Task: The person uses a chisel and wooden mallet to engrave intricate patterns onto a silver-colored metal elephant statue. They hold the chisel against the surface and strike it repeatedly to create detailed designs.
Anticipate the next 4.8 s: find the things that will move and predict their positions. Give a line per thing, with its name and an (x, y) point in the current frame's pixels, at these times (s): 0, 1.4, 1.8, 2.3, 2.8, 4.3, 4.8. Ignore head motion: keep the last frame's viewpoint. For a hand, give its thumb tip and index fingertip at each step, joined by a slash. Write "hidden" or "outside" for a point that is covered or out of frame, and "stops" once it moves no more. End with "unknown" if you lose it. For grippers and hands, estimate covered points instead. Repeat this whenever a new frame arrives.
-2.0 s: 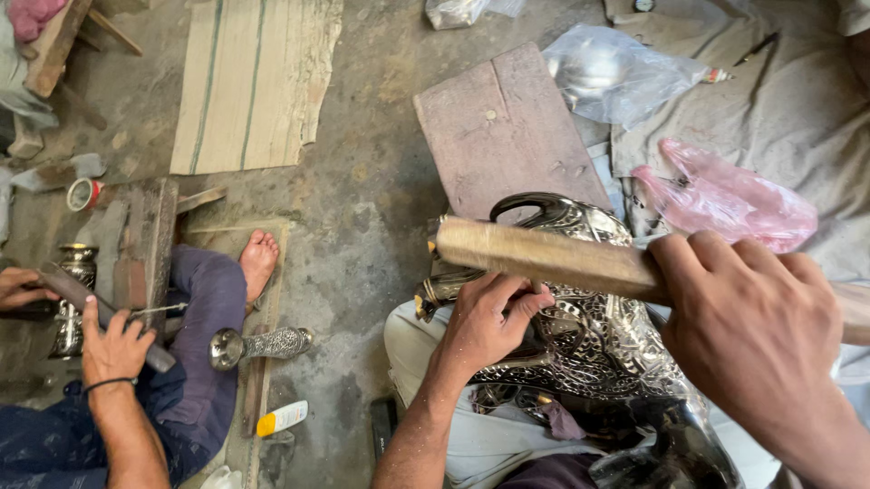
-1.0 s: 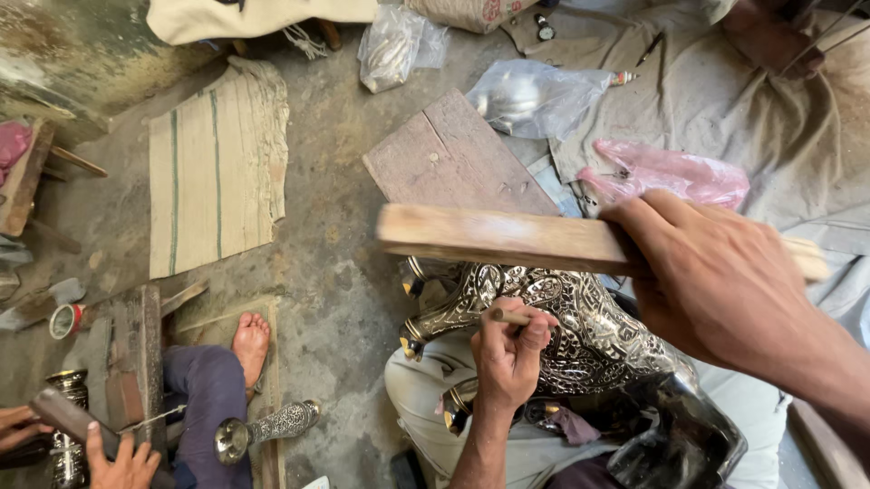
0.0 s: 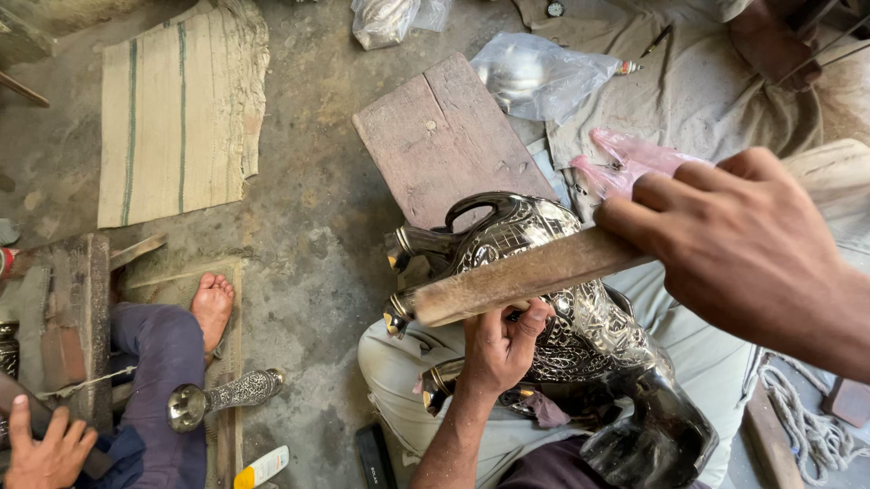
flat wooden mallet stick: (618, 246) (603, 239) (602, 253) (599, 233) (626, 246) (613, 273) (620, 278)
right hand: (659, 238)/(616, 214) (679, 259)/(673, 241) (676, 274)/(665, 232) (669, 265)/(661, 224) (688, 255)/(673, 226) (683, 277)/(658, 254) (710, 288)/(687, 266)

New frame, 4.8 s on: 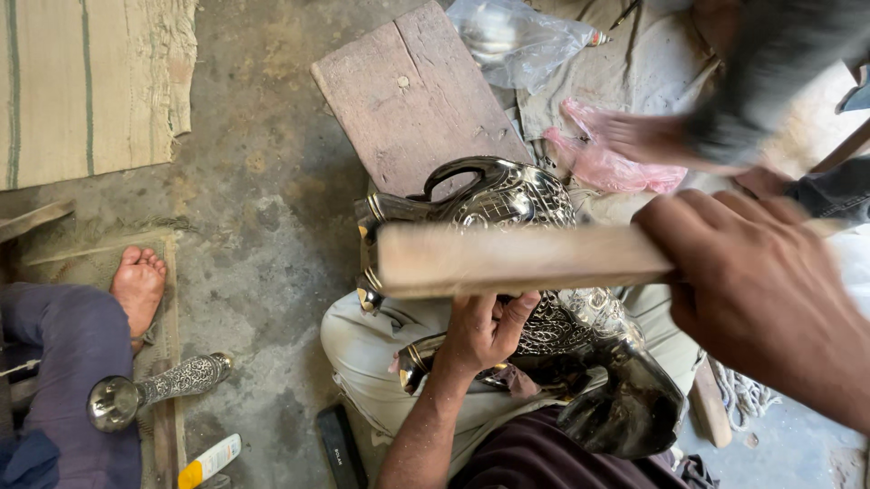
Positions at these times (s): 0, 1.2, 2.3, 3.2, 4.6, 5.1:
flat wooden mallet stick: (598, 255) (650, 293) (594, 246) (581, 258) (603, 169) (632, 223)
small metal chisel: hidden hidden (523, 276) (526, 280) (530, 254) (536, 259)
left hand: (530, 297)/(528, 274) (504, 300)/(502, 275) (542, 289)/(529, 271) (541, 285)/(532, 269) (549, 270)/(525, 262) (549, 272)/(538, 243)
right hand: (686, 264)/(664, 242) (709, 303)/(703, 260) (649, 271)/(667, 241) (646, 292)/(670, 280) (657, 216)/(664, 162) (684, 231)/(674, 189)

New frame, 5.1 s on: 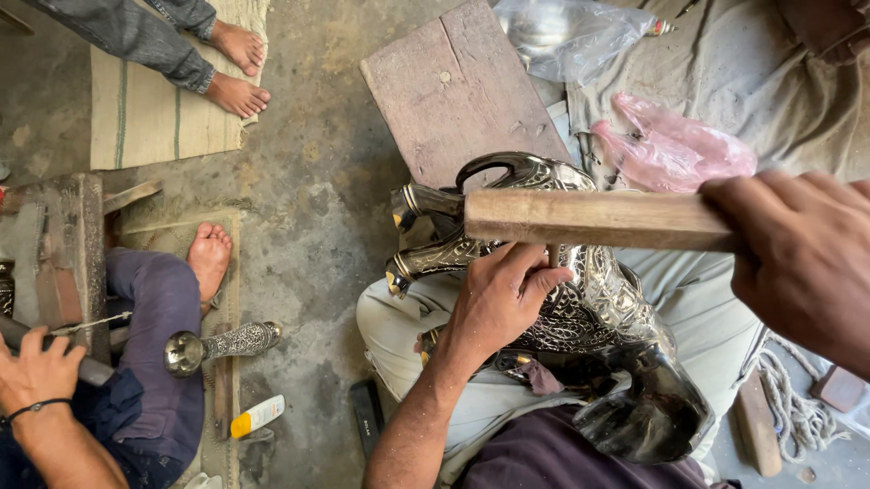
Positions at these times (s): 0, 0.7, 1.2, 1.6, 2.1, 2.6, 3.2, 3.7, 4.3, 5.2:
flat wooden mallet stick: (666, 221) (662, 198) (665, 228) (695, 216) (672, 252) (681, 243) (686, 272) (699, 255) (718, 223) (594, 208)
small metal chisel: (555, 255) (560, 249) (566, 250) (575, 253) (574, 260) (574, 262) (573, 265) (583, 269) (518, 259) (515, 262)
left hand: (568, 269)/(557, 239) (568, 276)/(562, 237) (574, 279)/(566, 239) (579, 281)/(576, 239) (575, 289)/(577, 249) (576, 289)/(583, 246) (576, 294)/(593, 252) (581, 296)/(591, 251) (543, 277)/(526, 258) (544, 270)/(523, 272)
right hand: (726, 233)/(716, 186) (727, 249)/(731, 194) (738, 261)/(735, 214) (718, 284)/(747, 238) (733, 302)/(743, 261) (722, 299)/(742, 256) (753, 323)/(761, 286) (721, 325)/(756, 284) (725, 301)/(760, 272) (661, 205)/(629, 163)

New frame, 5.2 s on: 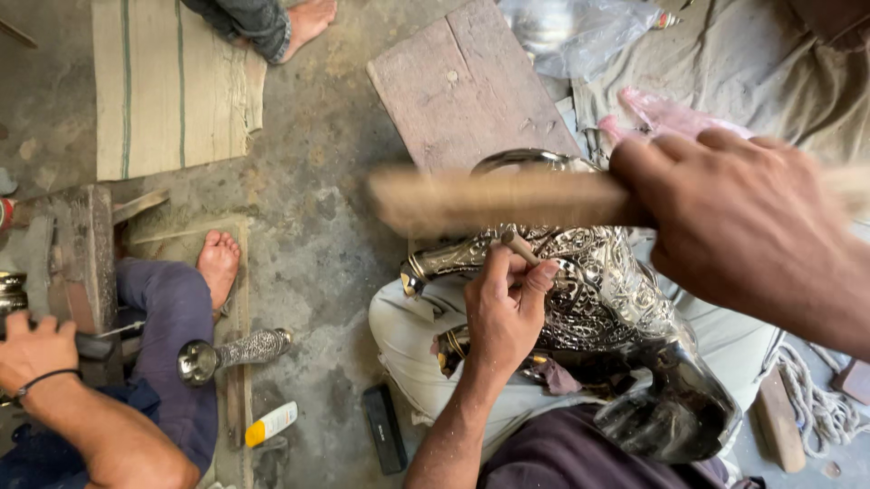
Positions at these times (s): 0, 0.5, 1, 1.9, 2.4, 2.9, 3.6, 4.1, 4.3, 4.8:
flat wooden mallet stick: (605, 198) (627, 213) (619, 216) (827, 290) (817, 240) (731, 216) (851, 140) (781, 212) (853, 172) (774, 229)
small metal chisel: (525, 253) (540, 260) (540, 262) (447, 309) (505, 272) (561, 270) (566, 266) stops
left hand: (554, 260)/(532, 262) (559, 265)/(542, 269) (562, 265)/(541, 272) (476, 312)/(454, 298) (530, 284)/(509, 258) (577, 283)/(565, 256) (570, 282)/(564, 249) (577, 282)/(566, 247) (578, 283)/(569, 247) (578, 284)/(576, 250)
right hand: (672, 194)/(639, 153) (671, 210)/(674, 178) (675, 209)/(653, 187) (766, 339)/(792, 341) (756, 291)/(789, 269) (786, 217)/(783, 198) (800, 234)/(809, 224) (836, 226)/(807, 199) (828, 225)/(791, 196) (813, 235)/(790, 211)

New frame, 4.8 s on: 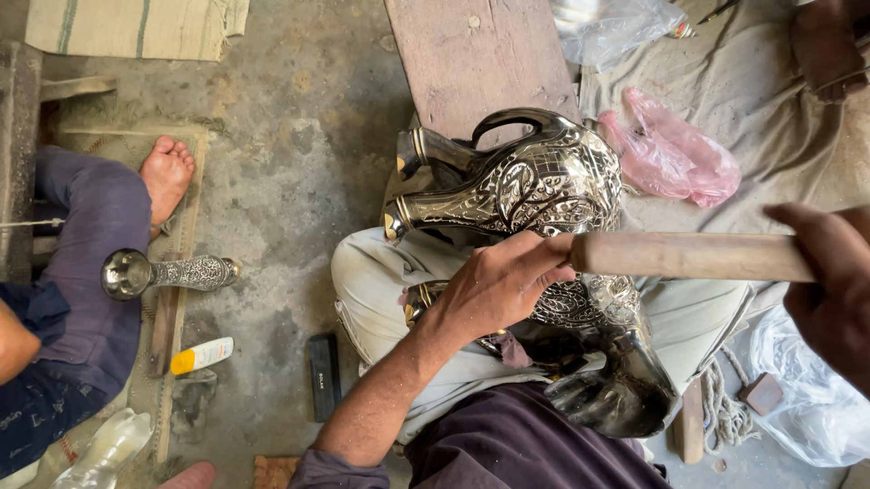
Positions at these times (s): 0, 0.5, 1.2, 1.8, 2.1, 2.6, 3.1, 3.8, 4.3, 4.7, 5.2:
flat wooden mallet stick: (748, 257) (750, 264) (724, 144) (648, 230) (638, 217) (650, 268) (635, 269) (642, 289) (643, 265) (674, 243) (585, 263)
small metal chisel: (565, 258) (567, 262) (540, 250) (538, 258) (536, 258) hidden hidden hidden hidden (525, 272) hidden
left hand: (569, 275)/(580, 239) (571, 280)/(582, 247) (554, 269)/(549, 237) (552, 273)/(544, 255) (551, 275)/(546, 252) (552, 282)/(552, 261) (549, 286)/(557, 265) (545, 282)/(554, 257) (555, 291)/(560, 278) (547, 282)/(539, 267) (547, 279)/(536, 275)
right hand: (779, 268)/(767, 243) (820, 282)/(805, 234) (709, 287)/(741, 209) (703, 278)/(740, 216) (698, 294)/(727, 222) (727, 292)/(702, 248) (701, 309)/(710, 252) (713, 317)/(713, 260) (687, 311)/(702, 250) (712, 292)/(747, 250) (643, 305)/(663, 254)

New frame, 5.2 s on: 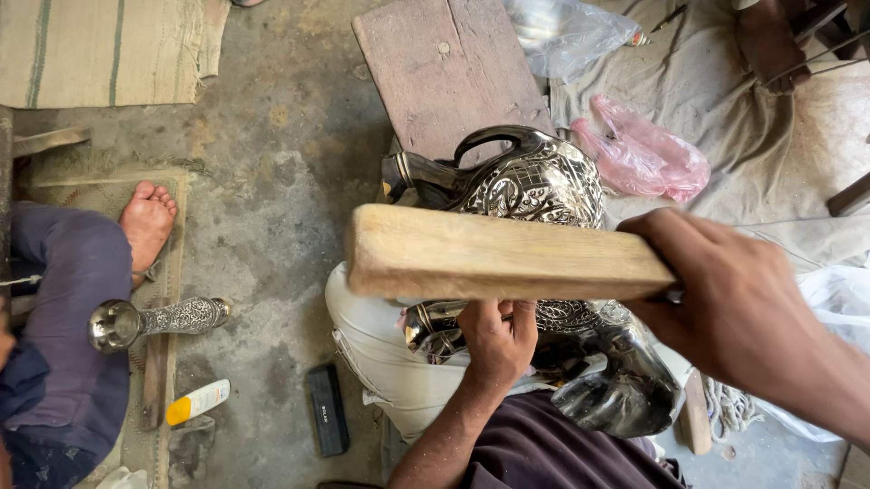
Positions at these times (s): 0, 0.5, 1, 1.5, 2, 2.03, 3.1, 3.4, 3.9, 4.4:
flat wooden mallet stick: (564, 262) (596, 251) (610, 250) (596, 250) (615, 249) (634, 256) (622, 264) (642, 274) (659, 230) (655, 238)
left hand: (530, 283)/(520, 280) (536, 283)/(528, 272) (540, 287)/(529, 275) (541, 286)/(533, 272) (544, 291)/(536, 272) (544, 291)/(536, 272) (546, 291)/(545, 271) (547, 286)/(549, 273) (538, 268)/(529, 251) (539, 270)/(536, 261)
right hand: (623, 297)/(634, 246) (650, 257)/(662, 235) (659, 261)/(665, 234) (670, 260)/(666, 231) (682, 242)/(654, 213) (678, 250)/(649, 217) (686, 276)/(664, 230) (702, 287)/(700, 245) (705, 275)/(695, 197) (712, 238)/(677, 210)

